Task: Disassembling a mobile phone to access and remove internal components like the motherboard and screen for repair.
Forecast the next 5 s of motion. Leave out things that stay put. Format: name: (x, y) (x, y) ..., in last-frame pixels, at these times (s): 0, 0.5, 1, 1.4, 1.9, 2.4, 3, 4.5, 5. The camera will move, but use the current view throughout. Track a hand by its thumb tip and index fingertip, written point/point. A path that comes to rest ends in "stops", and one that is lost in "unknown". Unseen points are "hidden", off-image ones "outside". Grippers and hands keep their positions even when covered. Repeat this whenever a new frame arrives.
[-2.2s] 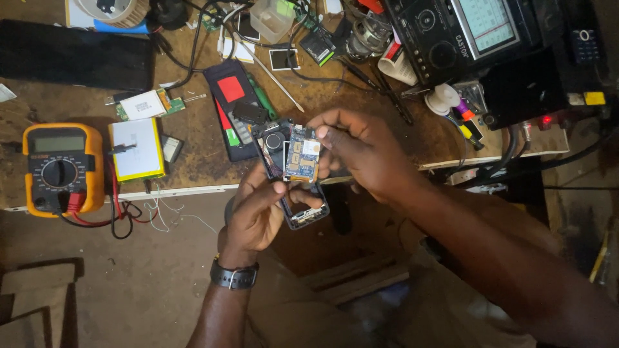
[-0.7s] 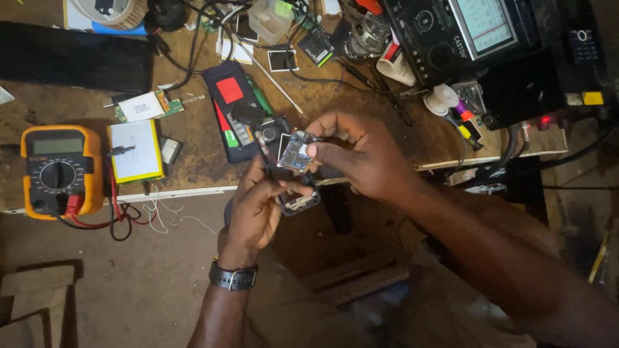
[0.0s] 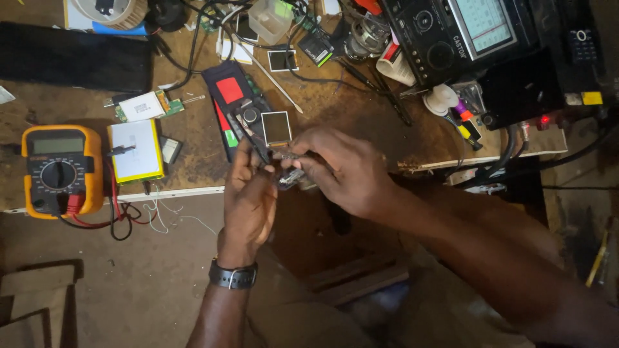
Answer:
blue phone motherboard with attached screen: (281, 150) (272, 139) (272, 136) stops
black phone housing frame: (263, 147) (249, 138) (247, 121) stops
left hand: (277, 166)/(257, 126) (254, 161)/(241, 139) (259, 156)/(271, 172) (248, 154)/(271, 159) (263, 160)/(268, 150) (264, 160)/(264, 152) (257, 159)/(259, 153) stops
right hand: (295, 162)/(294, 147) (285, 153)/(284, 148) (286, 158)/(287, 155) (289, 156)/(287, 153) (284, 166)/(279, 150) (288, 163)/(281, 153) (286, 152)/(274, 146) (276, 174)/(279, 151) (276, 167)/(281, 154)

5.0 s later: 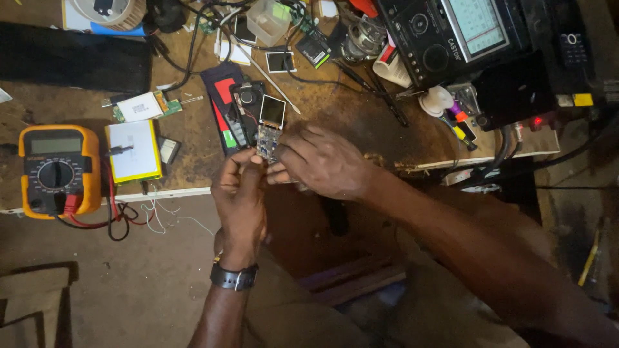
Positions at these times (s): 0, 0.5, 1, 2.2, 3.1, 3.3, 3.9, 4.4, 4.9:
right hand: (273, 168)/(278, 154) (278, 165)/(286, 157) (283, 162)/(277, 150) (280, 167)/(273, 153) (282, 170)/(276, 155) (281, 170)/(276, 153) stops

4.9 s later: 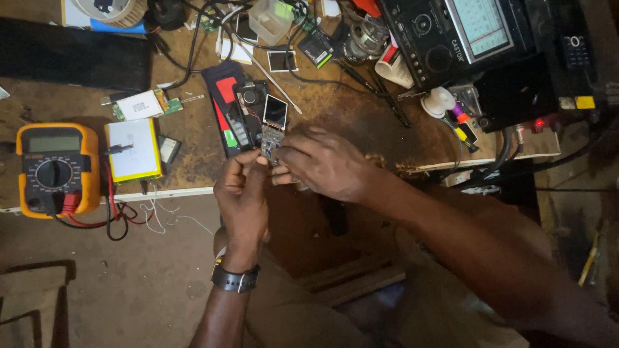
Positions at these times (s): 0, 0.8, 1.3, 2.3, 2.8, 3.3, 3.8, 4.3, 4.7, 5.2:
right hand: (282, 165)/(278, 155) (279, 162)/(276, 150) (283, 166)/(278, 155) (282, 174)/(288, 161) (289, 161)/(286, 160) (289, 170)/(290, 163) (287, 177)/(289, 161) (291, 167)/(292, 163) (288, 177)/(290, 164) (277, 174)/(281, 164)

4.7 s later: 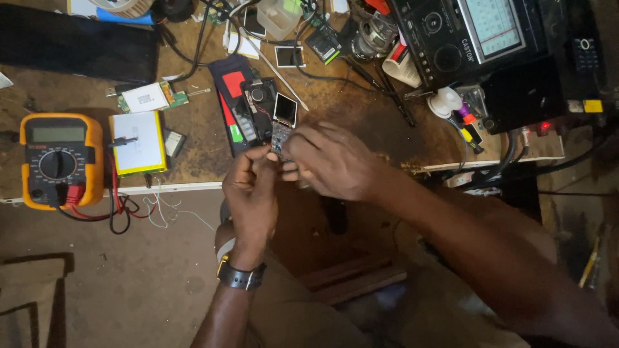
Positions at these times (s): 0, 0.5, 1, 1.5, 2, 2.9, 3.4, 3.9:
left hand: (266, 156)/(268, 149) (269, 159)/(270, 151) (275, 159)/(275, 152) stops
right hand: (295, 174)/(296, 161) (284, 171)/(288, 161) (288, 175)/(289, 164) (298, 164)/(303, 158) (291, 166)/(294, 153) (289, 177)/(296, 163) (297, 156)/(301, 158) (292, 153)/(293, 153)

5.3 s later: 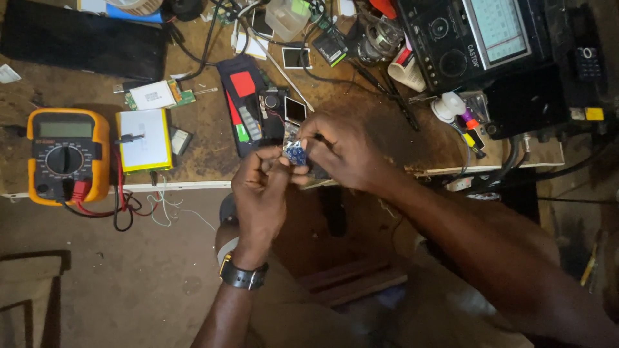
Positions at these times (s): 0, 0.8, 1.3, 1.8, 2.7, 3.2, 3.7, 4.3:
blue phone motherboard with attached screen: (294, 143) (294, 141) (291, 141) (293, 144) (298, 144) (302, 146) (306, 155) (311, 151)
left hand: (284, 161)/(285, 152) (281, 162)/(283, 154) (282, 159)/(284, 151) (286, 166)/(285, 156) (287, 168)/(285, 156) (293, 171)/(290, 157) (301, 168)/(300, 156) (308, 171)/(310, 159)
right hand: (306, 139)/(302, 139) (306, 140)/(301, 141) (297, 152)/(296, 130) (305, 132)/(301, 135) (313, 115)/(315, 120) (307, 116)/(311, 120) (297, 135)/(302, 133) (303, 138)/(307, 135)

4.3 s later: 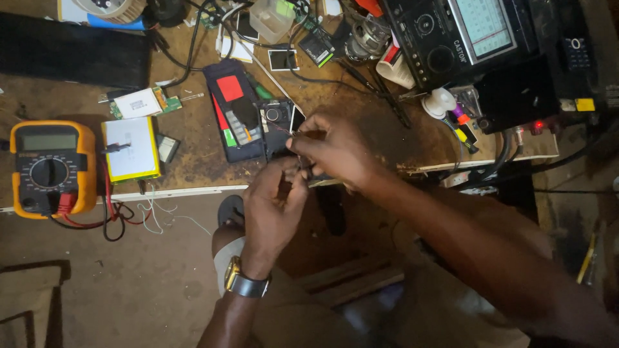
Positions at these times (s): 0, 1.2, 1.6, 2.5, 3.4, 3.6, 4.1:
blue phone motherboard with attached screen: (301, 153) (331, 146) (341, 151) (351, 145) (323, 166) (321, 170) (328, 169)
black phone housing frame: (278, 135) (300, 142) (312, 138) (318, 133) (308, 150) (304, 155) (305, 155)
left hand: (297, 173)/(298, 161) (291, 173)/(284, 169) (286, 169)/(284, 158) (288, 161)/(283, 151) (284, 173)/(287, 144) (327, 198)/(329, 179) (313, 188)/(324, 174)
right hand: (292, 141)/(297, 137) (336, 135)/(324, 136) (337, 137)/(331, 129) (348, 131)/(341, 113) (336, 163)/(331, 148) stops

